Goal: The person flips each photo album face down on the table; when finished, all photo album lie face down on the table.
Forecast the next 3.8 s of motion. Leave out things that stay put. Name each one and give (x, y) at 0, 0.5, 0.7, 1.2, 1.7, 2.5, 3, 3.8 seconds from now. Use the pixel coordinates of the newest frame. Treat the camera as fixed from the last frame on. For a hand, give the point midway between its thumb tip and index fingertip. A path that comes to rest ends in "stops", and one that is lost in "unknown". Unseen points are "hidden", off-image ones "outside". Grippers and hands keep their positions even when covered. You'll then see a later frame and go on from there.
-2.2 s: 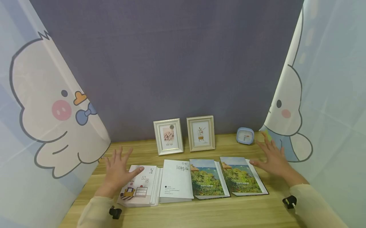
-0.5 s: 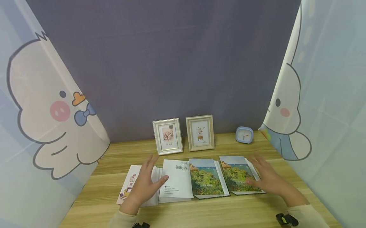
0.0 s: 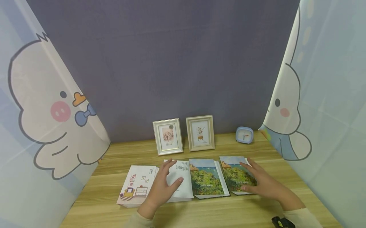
left hand: (179, 173) (201, 180) (208, 182) (221, 184) (224, 181) (231, 188) stops
right hand: (243, 179) (241, 183) (241, 183) (242, 187) (243, 186) (244, 186) (243, 183) (240, 181)

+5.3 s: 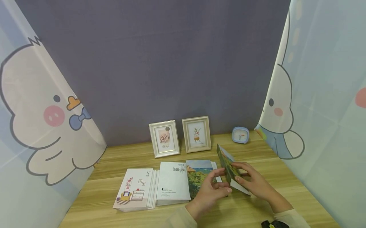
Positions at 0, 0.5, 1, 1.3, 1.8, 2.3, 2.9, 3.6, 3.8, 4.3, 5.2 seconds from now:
green landscape photo album: (231, 170) (231, 169) (232, 169) (232, 169) (235, 169) (236, 169) (237, 170) (239, 173) (240, 174) (241, 176) (241, 178)
left hand: (229, 181) (229, 181) (232, 181) (233, 183) (235, 185) (237, 186) (240, 193) (241, 203) stops
right hand: (236, 174) (237, 170) (241, 168) (242, 168) (245, 167) (247, 167) (250, 168) (253, 171) (253, 173) (255, 176) (255, 180)

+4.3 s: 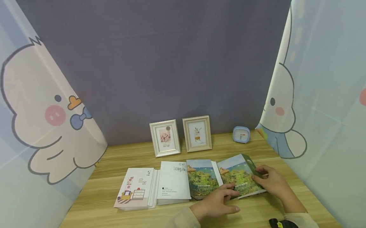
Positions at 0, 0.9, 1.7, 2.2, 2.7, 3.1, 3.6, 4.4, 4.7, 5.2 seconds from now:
left hand: (242, 205) (242, 205) (222, 183) (205, 177) (194, 179) (190, 181) (190, 184) (192, 186) (191, 183) (191, 181)
right hand: (256, 176) (255, 180) (241, 174) (227, 171) (213, 176) (206, 182) (204, 188) (205, 189) (204, 188) (203, 186)

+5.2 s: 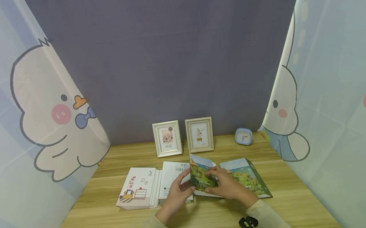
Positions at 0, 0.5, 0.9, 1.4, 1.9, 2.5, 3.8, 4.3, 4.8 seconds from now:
left hand: (192, 181) (192, 179) (192, 180) (192, 180) (195, 181) (196, 181) (200, 184) (202, 187) (203, 188)
right hand: (204, 186) (203, 183) (202, 181) (201, 180) (202, 177) (205, 174) (213, 175) stops

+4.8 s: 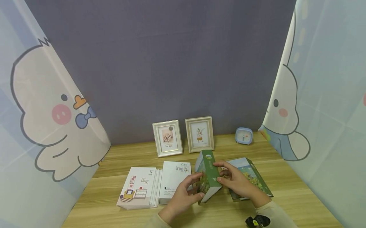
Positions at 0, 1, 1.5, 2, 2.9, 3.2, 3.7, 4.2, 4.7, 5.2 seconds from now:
green landscape photo album: (209, 175) (209, 178) (209, 178) (209, 180) stops
left hand: (203, 187) (204, 191) (206, 193) (205, 193) (205, 196) (206, 198) (210, 201) (207, 196) (196, 188) (176, 180)
right hand: (216, 175) (218, 177) (219, 180) (219, 182) (219, 186) (218, 188) (219, 187) (217, 183) (210, 179) (197, 178)

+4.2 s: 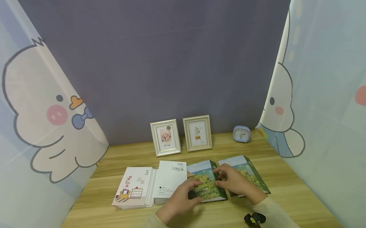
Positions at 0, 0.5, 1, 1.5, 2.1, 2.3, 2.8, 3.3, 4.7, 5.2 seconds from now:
left hand: (204, 195) (192, 187) (172, 180) (152, 177) (148, 179) (150, 180) (153, 184) (153, 188) (150, 180) (150, 179)
right hand: (214, 181) (207, 178) (194, 177) (182, 180) (174, 186) (172, 188) (172, 192) (174, 192) (170, 188) (168, 185)

